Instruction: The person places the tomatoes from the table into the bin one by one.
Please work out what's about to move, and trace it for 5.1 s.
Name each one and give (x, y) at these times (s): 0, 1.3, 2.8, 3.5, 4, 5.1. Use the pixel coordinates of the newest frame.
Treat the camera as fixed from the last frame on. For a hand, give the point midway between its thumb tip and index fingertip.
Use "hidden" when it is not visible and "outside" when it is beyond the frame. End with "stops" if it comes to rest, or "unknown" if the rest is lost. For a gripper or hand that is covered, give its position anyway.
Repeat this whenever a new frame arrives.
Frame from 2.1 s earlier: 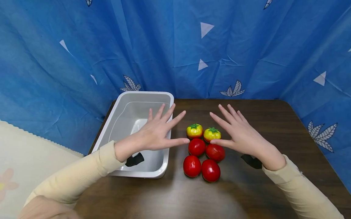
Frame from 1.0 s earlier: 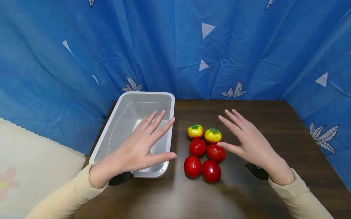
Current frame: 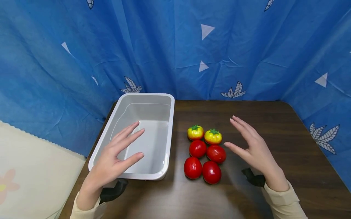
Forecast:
red and yellow tomato: (216, 154) (216, 154) (216, 154) (216, 154) (216, 153) (214, 145)
left hand: (141, 145) (109, 152) (102, 155) stops
right hand: (229, 135) (225, 138) (220, 153) (218, 155) (218, 155) (218, 146)

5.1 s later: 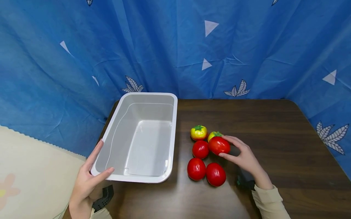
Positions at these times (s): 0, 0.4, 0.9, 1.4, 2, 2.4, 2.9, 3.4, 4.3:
red and yellow tomato: (219, 146) (217, 139) (210, 130) (200, 125) (184, 122) (174, 123) (163, 127) (155, 140) (142, 147)
right hand: (222, 147) (220, 139) (214, 131) (203, 124) (188, 122) (176, 123) (165, 127) (160, 132) (174, 129)

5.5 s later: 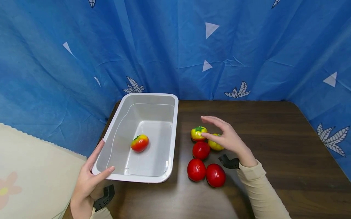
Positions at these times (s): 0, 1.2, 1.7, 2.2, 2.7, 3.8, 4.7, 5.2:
red and yellow tomato: (217, 143) (217, 143) (217, 143) (217, 143) (216, 141) (216, 139) (207, 131) (197, 127)
right hand: (203, 128) (217, 135) (217, 138) (216, 142) (216, 142) (217, 138) (207, 129) (196, 126)

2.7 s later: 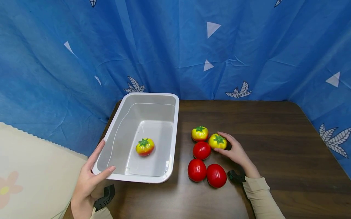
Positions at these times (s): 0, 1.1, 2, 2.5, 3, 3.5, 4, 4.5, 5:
red and yellow tomato: (218, 142) (218, 139) (208, 130) (198, 127) (186, 127) (177, 129) (168, 133) (149, 166) (149, 166)
right hand: (217, 142) (218, 138) (208, 129) (197, 126) (186, 126) (177, 128) (168, 133) (164, 137) (169, 137)

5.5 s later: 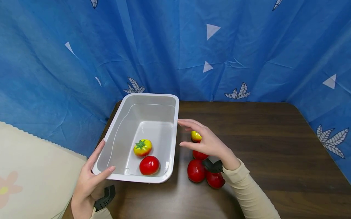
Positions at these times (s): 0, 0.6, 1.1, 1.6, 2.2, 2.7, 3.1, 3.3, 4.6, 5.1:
red and yellow tomato: (215, 179) (215, 179) (215, 179) (215, 179) (215, 179) (215, 179) (215, 179) (215, 179) (216, 174) (217, 170)
right hand: (180, 134) (188, 138) (199, 142) (207, 149) (212, 158) (212, 166) (211, 170) (211, 171) (211, 172) (211, 168)

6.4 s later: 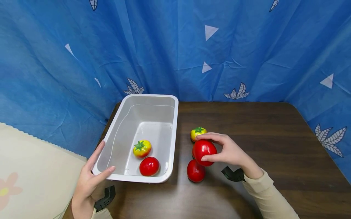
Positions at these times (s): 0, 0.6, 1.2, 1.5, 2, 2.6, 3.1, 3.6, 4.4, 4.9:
red and yellow tomato: (205, 152) (191, 142) (170, 141) (162, 145) (158, 168) stops
right hand: (200, 149) (185, 138) (163, 137) (154, 141) (153, 151) (168, 145) (179, 142) (189, 142) (201, 143) (205, 145)

